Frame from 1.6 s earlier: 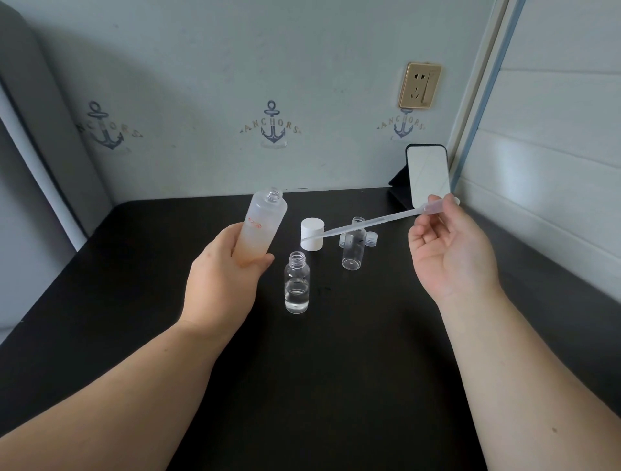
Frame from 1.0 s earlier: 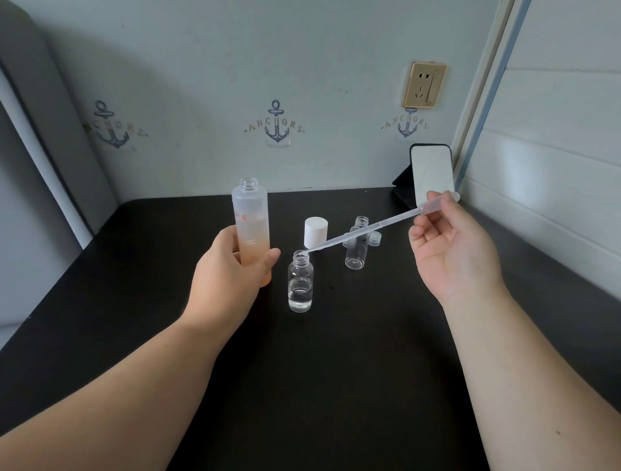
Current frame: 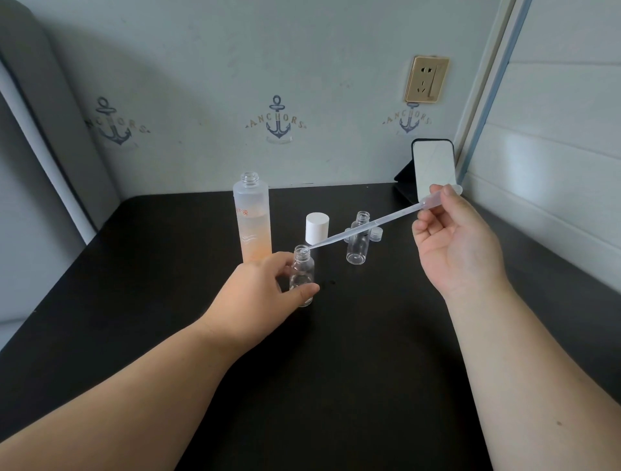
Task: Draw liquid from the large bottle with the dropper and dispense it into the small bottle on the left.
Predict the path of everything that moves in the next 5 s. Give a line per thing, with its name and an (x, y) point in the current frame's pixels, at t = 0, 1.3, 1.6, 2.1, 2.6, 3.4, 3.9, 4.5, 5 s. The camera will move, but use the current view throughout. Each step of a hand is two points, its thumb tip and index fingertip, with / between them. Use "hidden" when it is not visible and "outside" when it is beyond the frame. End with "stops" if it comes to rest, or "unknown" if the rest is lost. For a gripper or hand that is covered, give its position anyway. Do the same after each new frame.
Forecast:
large frosted orange bottle: (253, 227) (253, 227) (253, 227) (253, 227) (261, 227) (274, 238) (283, 242) stops
plastic dropper: (387, 218) (389, 226) (389, 221) (390, 215) (381, 200) (376, 207) (345, 225) (339, 227) (366, 215)
left hand: (316, 284)/(306, 264) (314, 288)/(309, 266) (315, 288)/(306, 268) (250, 232)/(240, 222) (274, 242)/(265, 227) (270, 257)/(263, 222) (275, 261)/(270, 225) stops
right hand: (437, 191)/(428, 196) (432, 197)/(428, 195) (440, 194)/(430, 196) (444, 194)/(436, 199) (440, 191)/(428, 194) (427, 196)/(421, 194) (390, 207)/(385, 206) (384, 209)/(373, 212) (424, 193)/(411, 199)

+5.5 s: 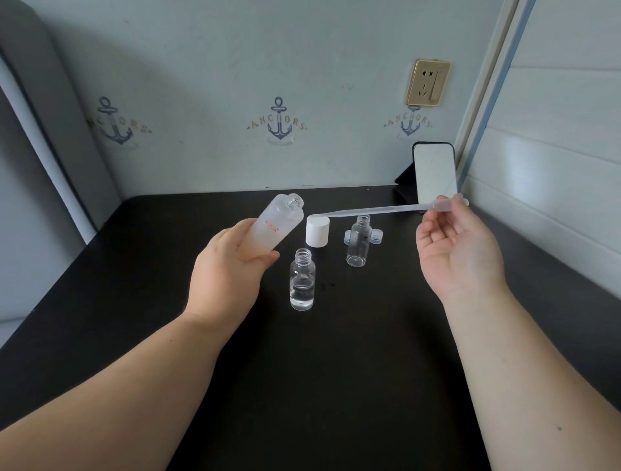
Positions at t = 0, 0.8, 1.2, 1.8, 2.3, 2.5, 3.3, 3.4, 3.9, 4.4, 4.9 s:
large frosted orange bottle: (268, 231) (256, 229) (256, 228) (256, 228) (256, 228) (256, 228) (256, 228) (256, 228) (256, 228) (256, 229) (269, 233)
plastic dropper: (389, 209) (386, 223) (387, 221) (389, 221) (388, 225) (388, 226) (387, 226) (386, 226) (386, 218) (376, 220) (377, 195)
left hand: (270, 249)/(264, 229) (272, 239)/(246, 218) (247, 240)/(248, 237) (315, 291)/(310, 265) (313, 290)/(315, 270) (313, 290)/(316, 270) (312, 290)/(310, 269) (312, 290)/(306, 272) (291, 252)/(289, 256) (275, 245)/(260, 229) (280, 256)/(274, 222)
right hand: (446, 196)/(439, 204) (436, 194)/(425, 200) (438, 194)/(425, 196) (438, 194)/(425, 195) (435, 196)/(428, 202) (434, 197)/(429, 201) (429, 201)/(426, 199) (433, 200)/(425, 200) (440, 199)/(431, 207) (431, 200)/(421, 205) (438, 194)/(428, 192)

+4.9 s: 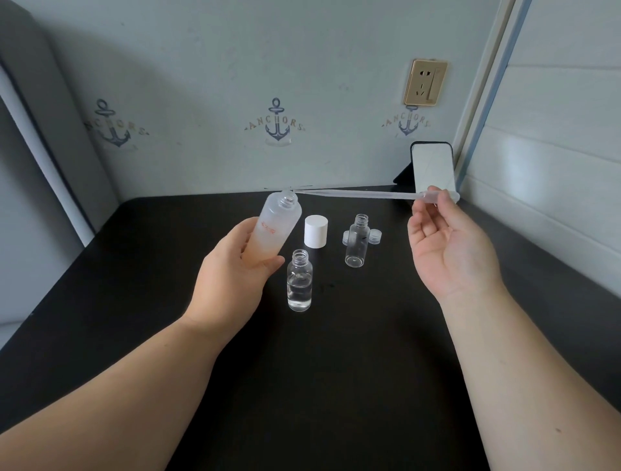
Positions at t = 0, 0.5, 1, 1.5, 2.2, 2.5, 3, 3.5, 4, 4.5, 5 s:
large frosted orange bottle: (267, 234) (268, 236) (281, 244) (285, 246) (277, 243) (265, 231) (256, 231) stops
plastic dropper: (375, 195) (378, 204) (346, 224) (332, 233) (378, 211) (390, 204) (384, 220) stops
left hand: (278, 257)/(272, 223) (265, 258)/(260, 224) (271, 265)/(269, 225) (275, 266)/(272, 226) (269, 264)/(264, 223) (267, 251)/(258, 219) (274, 247)/(249, 220) (254, 246)/(237, 221) (294, 269)/(293, 253) (311, 286)/(303, 269) (313, 288)/(305, 270)
right hand: (435, 194)/(425, 192) (431, 200)/(428, 195) (386, 212)/(385, 205) (367, 224)/(358, 219) (432, 196)/(423, 195) (444, 196)/(435, 199) (432, 198)/(423, 199) (431, 198)/(423, 196) stops

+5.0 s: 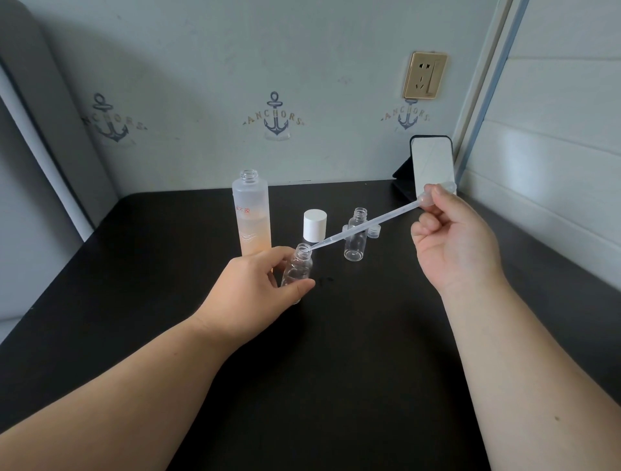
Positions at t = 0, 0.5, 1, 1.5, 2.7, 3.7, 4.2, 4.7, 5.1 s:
large frosted orange bottle: (252, 224) (252, 224) (252, 224) (253, 225) (271, 233) (284, 241) (278, 238) (265, 225) (253, 224)
plastic dropper: (385, 217) (384, 216) (382, 213) (374, 204) (371, 203) (333, 225) (363, 210) (383, 192) (380, 213)
left hand: (311, 281)/(303, 263) (309, 281)/(301, 262) (304, 264)/(294, 264) (268, 243)/(239, 212) (263, 255)/(262, 225) (272, 259)/(269, 224) (270, 258)/(265, 223) (267, 248)/(261, 231) (272, 243)/(252, 227)
right hand: (426, 194)/(423, 191) (427, 193)/(425, 190) (430, 191)/(424, 189) (428, 199)/(423, 200) (423, 194)/(425, 191) (374, 208)/(367, 206) (418, 192)/(407, 193) (443, 189)/(433, 194) (434, 189)/(422, 195)

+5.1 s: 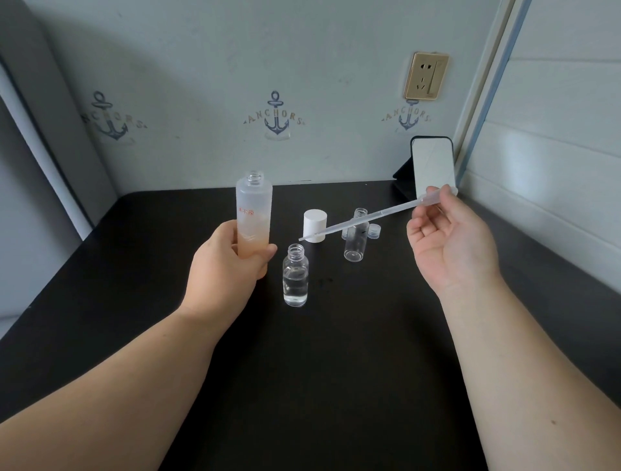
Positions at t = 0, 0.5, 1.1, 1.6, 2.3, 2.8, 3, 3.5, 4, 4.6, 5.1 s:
large frosted orange bottle: (253, 224) (254, 225) (253, 224) (253, 224) (253, 224) (253, 224) (253, 224) (253, 224) (255, 225) (261, 225) (266, 231)
plastic dropper: (380, 214) (375, 217) (381, 216) (387, 215) (384, 218) (383, 216) (384, 214) (384, 211) (371, 184) (371, 189) (372, 199)
left hand: (272, 243)/(252, 227) (253, 252)/(241, 222) (319, 293)/(295, 269) (306, 290)/(302, 273) (307, 290)/(313, 242) (311, 293)/(315, 269) (312, 295)/(307, 278) (246, 243)/(229, 216) (274, 242)/(259, 223) (272, 248)/(264, 223) (264, 252)/(261, 223)

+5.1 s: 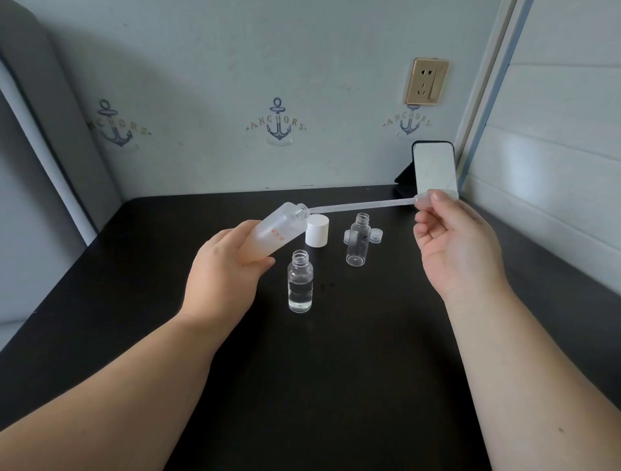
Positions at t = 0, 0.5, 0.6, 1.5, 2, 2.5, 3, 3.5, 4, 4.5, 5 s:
large frosted orange bottle: (269, 236) (286, 245) (287, 245) (282, 244) (263, 227) (256, 231) stops
plastic dropper: (374, 204) (340, 228) (336, 231) (365, 215) (386, 200) (384, 220) stops
left hand: (266, 257)/(264, 229) (278, 265)/(273, 229) (278, 265)/(275, 230) (275, 265)/(269, 227) (273, 250)/(259, 228) (280, 248)/(252, 228) (234, 251)/(238, 234) (318, 299)/(303, 270) (315, 295)/(303, 283) (316, 297)/(306, 284) (318, 296)/(308, 283)
right hand: (428, 199)/(425, 198) (382, 213)/(377, 214) (376, 216)/(371, 216) (428, 194)/(411, 197) (447, 193)/(435, 200) (438, 193)/(425, 199) (437, 194)/(425, 197) (435, 194)/(427, 200) (435, 193)/(432, 201) (434, 196)/(429, 195) (430, 198)/(426, 196)

